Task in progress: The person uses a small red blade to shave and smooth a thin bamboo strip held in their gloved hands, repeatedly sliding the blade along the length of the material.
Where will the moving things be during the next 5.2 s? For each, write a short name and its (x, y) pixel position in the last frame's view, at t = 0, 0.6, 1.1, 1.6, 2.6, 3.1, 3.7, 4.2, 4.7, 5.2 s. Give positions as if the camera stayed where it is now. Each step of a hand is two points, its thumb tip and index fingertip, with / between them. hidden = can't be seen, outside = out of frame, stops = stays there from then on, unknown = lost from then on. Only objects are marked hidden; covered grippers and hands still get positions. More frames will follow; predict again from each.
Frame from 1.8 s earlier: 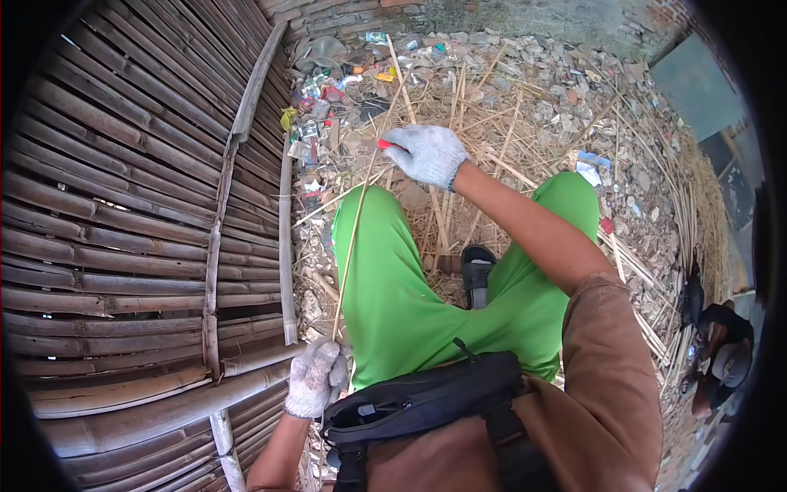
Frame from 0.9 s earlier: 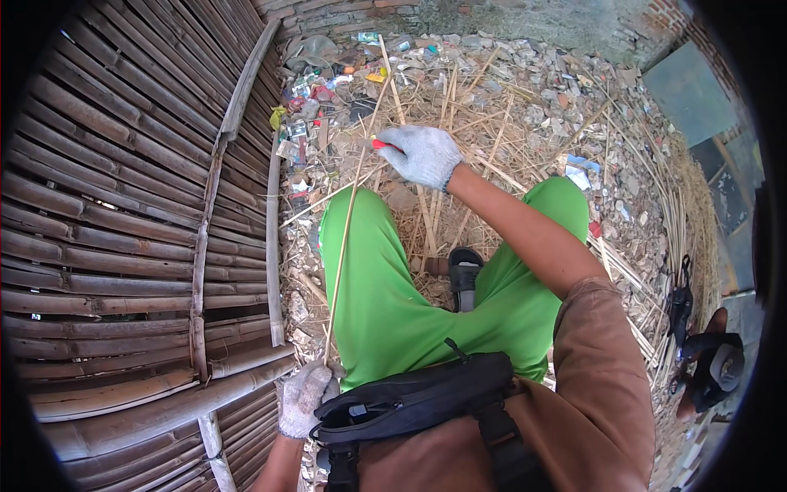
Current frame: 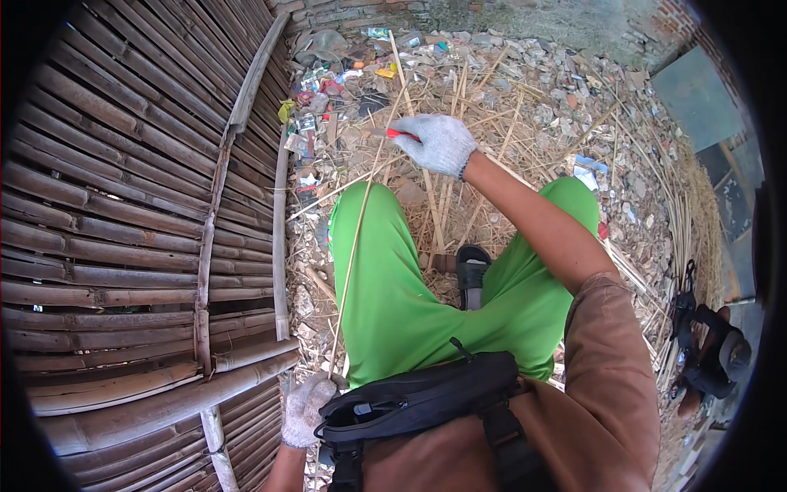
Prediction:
thin bamboo strip: (353, 250) (365, 257) (365, 228) (365, 224) (363, 234) (359, 236) (359, 242) (361, 237) (357, 250) (357, 256)
red utility knife: (393, 133) (405, 105) (384, 128) (391, 187) (386, 185) (384, 193) (390, 177) (388, 181) (392, 165) (392, 164)
left hand: (318, 381)/(334, 380) (322, 398)/(332, 387) (356, 259)/(376, 270) (358, 235)/(379, 248) (354, 251)/(374, 267) (350, 257)/(368, 272) (348, 271)/(367, 287) (350, 265)/(368, 283) (339, 306)/(358, 319) (340, 312)/(360, 326)
right hand: (398, 139)/(398, 132) (386, 112)/(392, 127) (369, 131)/(391, 136) (388, 198)/(412, 195) (377, 195)/(405, 192) (376, 202)/(404, 198) (382, 189)/(407, 188) (379, 193)/(406, 190) (382, 176)/(407, 177) (382, 175)/(407, 174)

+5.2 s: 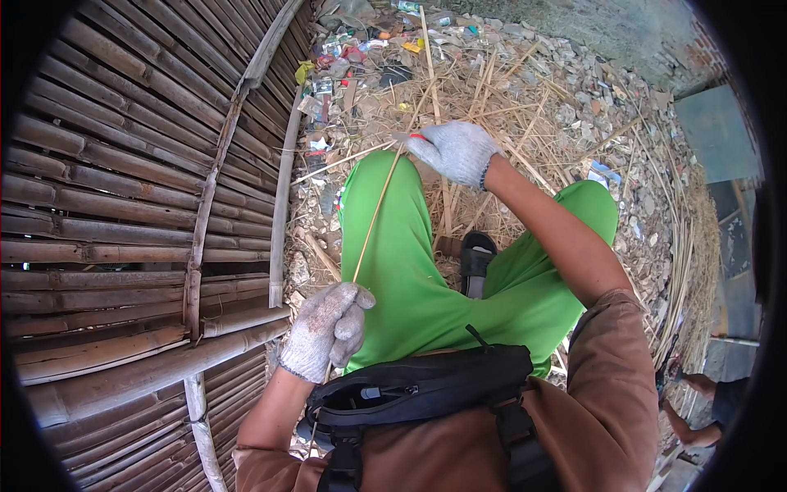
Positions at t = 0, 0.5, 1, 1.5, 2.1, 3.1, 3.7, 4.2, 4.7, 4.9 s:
thin bamboo strip: (371, 228) (352, 227) (389, 195) (373, 214) (376, 203) (375, 206) (372, 213) (371, 217) stops
red utility knife: (416, 137) (440, 122) (426, 111) (401, 140) (408, 166) (413, 131) (405, 154) (415, 120) (438, 93) (433, 108)
left hand: (346, 286)/(366, 303) (328, 300)/(350, 315) (389, 221)/(392, 228) (356, 260)/(365, 273) (358, 224)/(379, 237) (355, 238)/(376, 251) (348, 246)/(369, 261) (342, 263)/(365, 278) (325, 304)/(343, 320) (324, 313)/(342, 326)
right hand: (405, 146)/(429, 149) (438, 126)/(455, 138) (400, 121)/(414, 139) (401, 144)/(420, 153) (403, 178)/(426, 177) (403, 142)/(424, 142) (395, 162)/(417, 165) (410, 125)/(431, 129) (432, 96)/(446, 104) (478, 76)/(488, 89)

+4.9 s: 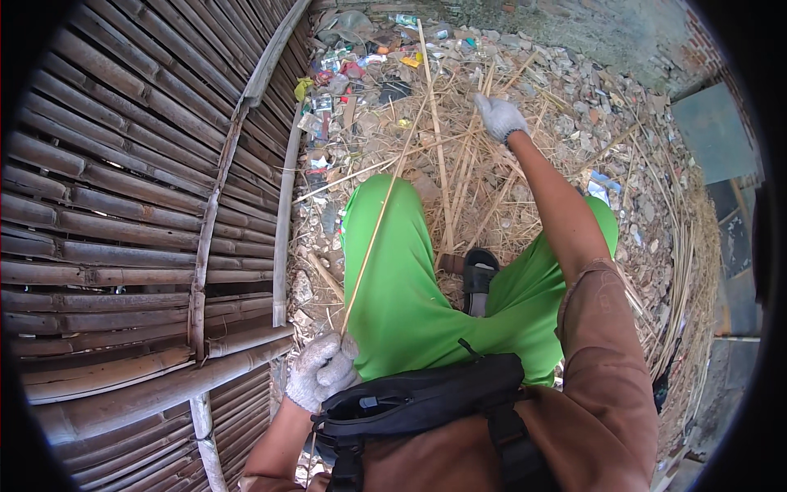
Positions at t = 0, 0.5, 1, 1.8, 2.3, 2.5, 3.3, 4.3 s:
thin bamboo strip: (370, 248) (374, 236) (383, 233) (382, 235) (381, 239) (382, 235) (379, 239) (371, 246)
red utility knife: (430, 128) (414, 187) (406, 195) (412, 173) (411, 149) (411, 169) (417, 133) (421, 109)
left hand: (329, 339)/(347, 351) (351, 270)/(372, 282) (359, 275)/(379, 283) (357, 279)/(378, 290) (357, 289)/(376, 300) (355, 288)/(375, 298) (352, 295)/(372, 302) (332, 323)/(353, 332)
right hand: (474, 93)/(485, 105) (406, 195)/(426, 187) (402, 204)/(424, 205) (405, 185)/(422, 182) (409, 155)/(423, 160) (404, 178)/(419, 177) (412, 142)/(425, 142) (421, 113)/(434, 117)

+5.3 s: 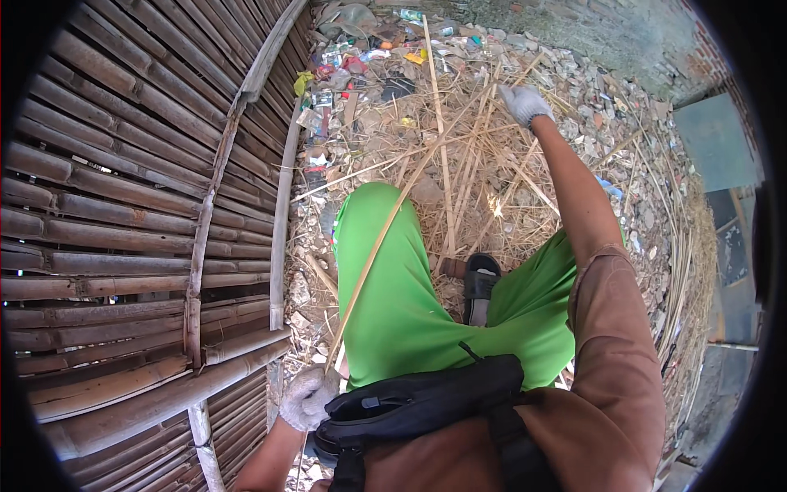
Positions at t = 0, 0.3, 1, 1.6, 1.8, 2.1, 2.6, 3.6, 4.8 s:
thin bamboo strip: (374, 252) (341, 240) (350, 224) (305, 233) (292, 233) (293, 229) (284, 235) (378, 242) (378, 245)
red utility knife: (480, 89) (492, 84) (409, 196) (422, 261) (478, 214) (449, 221) (388, 180) (408, 206) (409, 194)
left hand: (313, 373)/(327, 386) (314, 319)/(334, 332) (341, 271)/(358, 267) (308, 278)/(315, 268) (299, 281)/(308, 275) (302, 276)/(310, 268) (301, 293)/(292, 278) (362, 289)/(376, 298) (362, 294)/(377, 304)
right hand: (495, 86)/(508, 94) (479, 91)/(498, 93) (398, 211)/(398, 235) (424, 282)/(429, 294) (468, 236)/(486, 237) (429, 239)/(438, 266) (364, 148)/(374, 182) (397, 218)/(423, 207) (397, 205)/(427, 202)

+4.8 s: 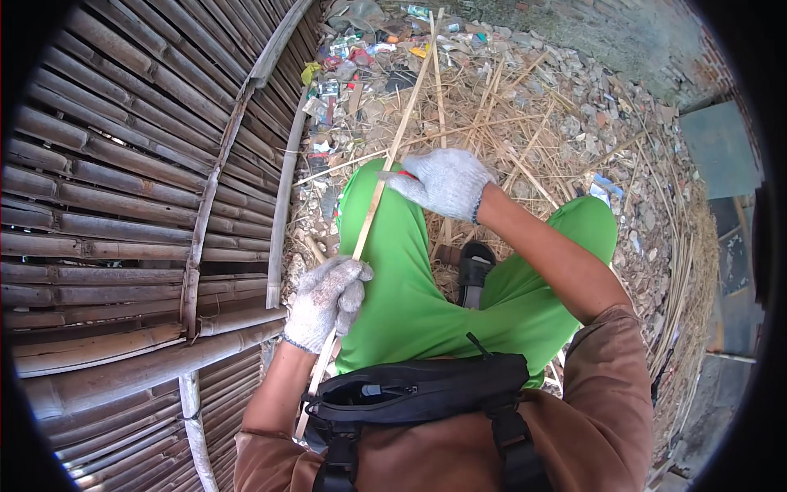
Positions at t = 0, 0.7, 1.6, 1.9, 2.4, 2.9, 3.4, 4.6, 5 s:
thin bamboo strip: (369, 219) (361, 229) (367, 232) (366, 237) (366, 238) (362, 243) (362, 246) (361, 260) (344, 236)
red utility knife: (402, 175) (400, 156) (406, 149) (408, 146) (403, 157) (415, 131) (407, 148) (418, 145) (398, 160)
left hand: (351, 265)/(365, 277) (334, 293)/(348, 304) (338, 293)/(354, 304) (333, 307)/(350, 317) (334, 304)/(353, 314) (326, 321)/(343, 332) (325, 324)/(341, 336) (311, 395)/(317, 383) (327, 311)/(344, 315)
right hand: (389, 183)/(420, 184) (402, 162)/(425, 166) (402, 163)/(425, 162) (406, 154)/(428, 156) (402, 167)/(427, 170) (416, 138)/(436, 141) (408, 156)/(427, 156) (416, 154)/(439, 156) (394, 170)/(422, 171)

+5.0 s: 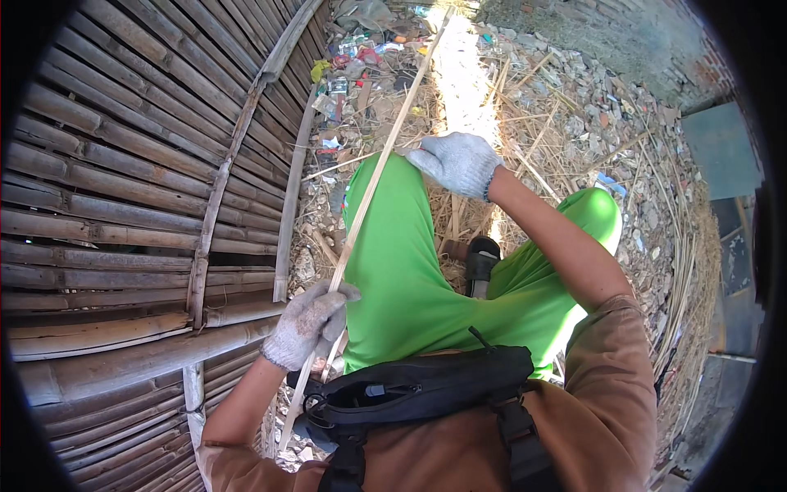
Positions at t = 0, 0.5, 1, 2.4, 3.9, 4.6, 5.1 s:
thin bamboo strip: (359, 221) (395, 206) (379, 205) (384, 215) (379, 234) stops
red utility knife: (412, 150) (419, 130) (439, 157) (407, 180) (438, 141) (410, 177) (410, 176)
left hand: (341, 295)/(357, 301) (356, 283)/(373, 289) (370, 241)/(379, 250) (372, 253)/(379, 264) (337, 334)/(349, 341) (340, 325)/(352, 332) (332, 345)/(344, 347)
right hand: (409, 159)/(435, 162) (404, 133)/(402, 152) (437, 166)/(444, 156) (417, 189)/(411, 172) (440, 150)/(439, 136) (415, 187)/(412, 170) (415, 185)/(411, 168)

